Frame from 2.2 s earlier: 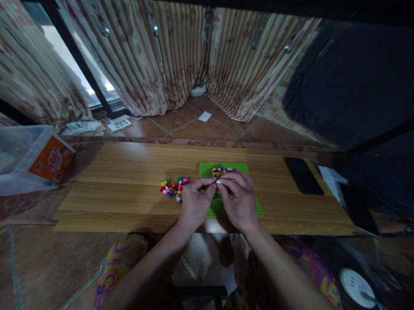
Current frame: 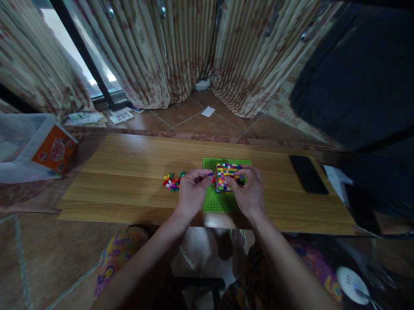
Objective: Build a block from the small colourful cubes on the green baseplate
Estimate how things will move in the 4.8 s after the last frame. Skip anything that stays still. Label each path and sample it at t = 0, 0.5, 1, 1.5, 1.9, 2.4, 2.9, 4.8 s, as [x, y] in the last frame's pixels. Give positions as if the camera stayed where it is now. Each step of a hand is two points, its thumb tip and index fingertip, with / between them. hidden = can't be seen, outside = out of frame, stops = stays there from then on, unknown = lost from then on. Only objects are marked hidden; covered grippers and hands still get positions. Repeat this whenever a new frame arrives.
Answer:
small red cube: [214, 180] [217, 179] [225, 177] [232, 182] [231, 179] [231, 179] hidden hidden
small purple cube: [212, 174] [214, 174] [221, 175] [216, 175] [216, 175] [217, 177] [224, 177] [240, 176]
left hand: [214, 177]/[214, 175] [217, 177]/[216, 174] [223, 178]/[223, 175] [219, 176]/[218, 174] [220, 176]/[219, 175] [221, 178]/[221, 175] [224, 181]/[224, 175] unknown
right hand: [228, 176]/[235, 175] [234, 177]/[232, 177] [234, 179]/[230, 179] [235, 182]/[235, 182] [233, 180]/[236, 179] [232, 180]/[235, 180] [230, 182]/[225, 176] [238, 178]/[241, 179]

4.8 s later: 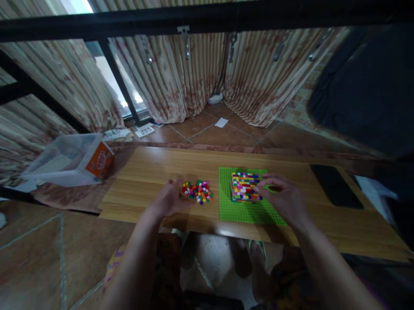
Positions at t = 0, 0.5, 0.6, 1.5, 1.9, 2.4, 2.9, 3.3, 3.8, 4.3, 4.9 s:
pile of small colourful cubes: hidden [196, 193] [195, 192] [197, 189] [198, 185] [200, 178] stops
right hand: [255, 187]/[257, 188] [206, 206]/[206, 189] [206, 204]/[205, 188] [208, 202]/[205, 189] [208, 202]/[203, 191] [207, 204]/[202, 192] [210, 203]/[207, 190] [211, 202]/[207, 194] [211, 204]/[205, 193] [211, 203]/[204, 196] [211, 203]/[203, 196]

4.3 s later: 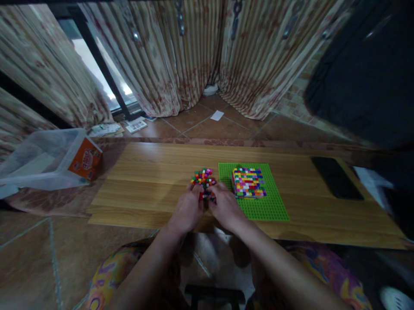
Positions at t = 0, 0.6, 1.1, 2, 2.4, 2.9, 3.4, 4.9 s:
handful of small colourful cubes: hidden hidden [208, 192] [204, 192] [205, 190] [209, 184] [217, 183] [226, 188]
left hand: [200, 200]/[205, 196] [202, 199]/[206, 194] [204, 197]/[208, 192] [207, 203]/[217, 191] [209, 204]/[214, 179] [197, 171]/[213, 169] [208, 170]/[222, 170] [240, 188]/[234, 189]
right hand: [212, 201]/[204, 194] [212, 201]/[203, 194] [212, 200]/[204, 190] [211, 197]/[201, 186] [215, 189]/[208, 186] [214, 196]/[208, 190] [225, 186]/[221, 190] [238, 182]/[230, 183]

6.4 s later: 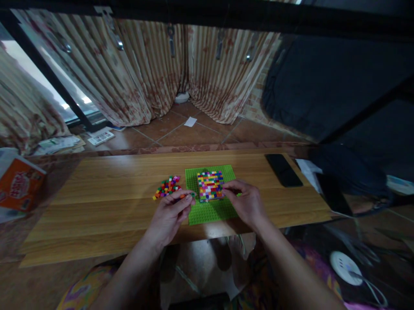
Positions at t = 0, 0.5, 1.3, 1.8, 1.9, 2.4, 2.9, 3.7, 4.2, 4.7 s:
small green cube: [193, 195] [190, 194] [192, 196] [196, 196] [197, 196] [202, 198] [219, 185] [224, 189] [225, 185] [221, 186]
left hand: [194, 199]/[193, 195] [192, 197]/[191, 194] [194, 198]/[193, 196] [198, 197]/[196, 200] [199, 197]/[197, 201] [204, 198]/[202, 204] [200, 195]/[203, 198] [191, 192]/[194, 192] [189, 192]/[194, 192] [192, 192]/[198, 193]
right hand: [224, 189]/[221, 190] [220, 190]/[218, 193] [220, 184]/[224, 187] [221, 186]/[220, 189] [215, 194]/[210, 192] [204, 204]/[200, 199] [222, 189]/[219, 184] [225, 190]/[224, 190] [226, 184]/[225, 186] [220, 184]/[226, 190]

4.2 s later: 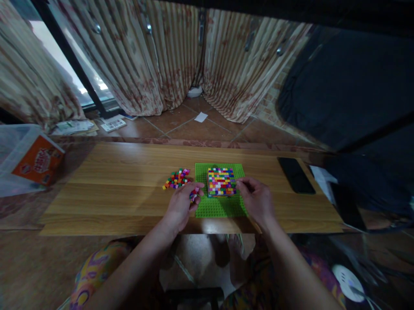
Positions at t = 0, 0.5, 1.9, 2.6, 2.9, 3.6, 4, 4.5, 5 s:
handful of small colourful cubes: [194, 195] [196, 198] [203, 203] [197, 199] [197, 200] [200, 203] [204, 204] [206, 206] [195, 196]
small orange cube: hidden hidden hidden hidden hidden [210, 191] [214, 192] [216, 198] [239, 185]
left hand: [200, 185]/[204, 186] [203, 185]/[208, 187] [211, 195]/[213, 192] [205, 191]/[207, 188] [206, 191]/[208, 189] [212, 191]/[210, 194] [217, 188]/[215, 199] [221, 189]/[217, 203] [203, 181]/[208, 187]
right hand: [237, 182]/[235, 184] [231, 181]/[236, 187] [225, 192]/[223, 193] [238, 185]/[236, 187] [234, 186]/[234, 185] [235, 186]/[239, 185] [226, 193]/[225, 191] [219, 199]/[215, 196] [242, 187]/[239, 188]

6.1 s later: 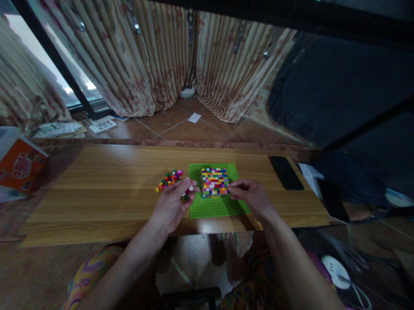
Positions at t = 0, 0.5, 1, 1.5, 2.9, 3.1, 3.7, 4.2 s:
small pink cube: [191, 188] [199, 187] [207, 193] [205, 194] [225, 183] [223, 185] [225, 186] [227, 186]
left hand: [193, 179]/[195, 184] [201, 186]/[205, 187] [208, 193]/[209, 188] [209, 196]/[208, 189] [205, 190]/[205, 190] stops
right hand: [227, 187]/[231, 188] [227, 186]/[230, 188] [214, 199]/[206, 190] [210, 199]/[200, 196] [228, 186]/[225, 185] [225, 189]/[222, 188] [225, 188]/[227, 187] [227, 187]/[228, 187]

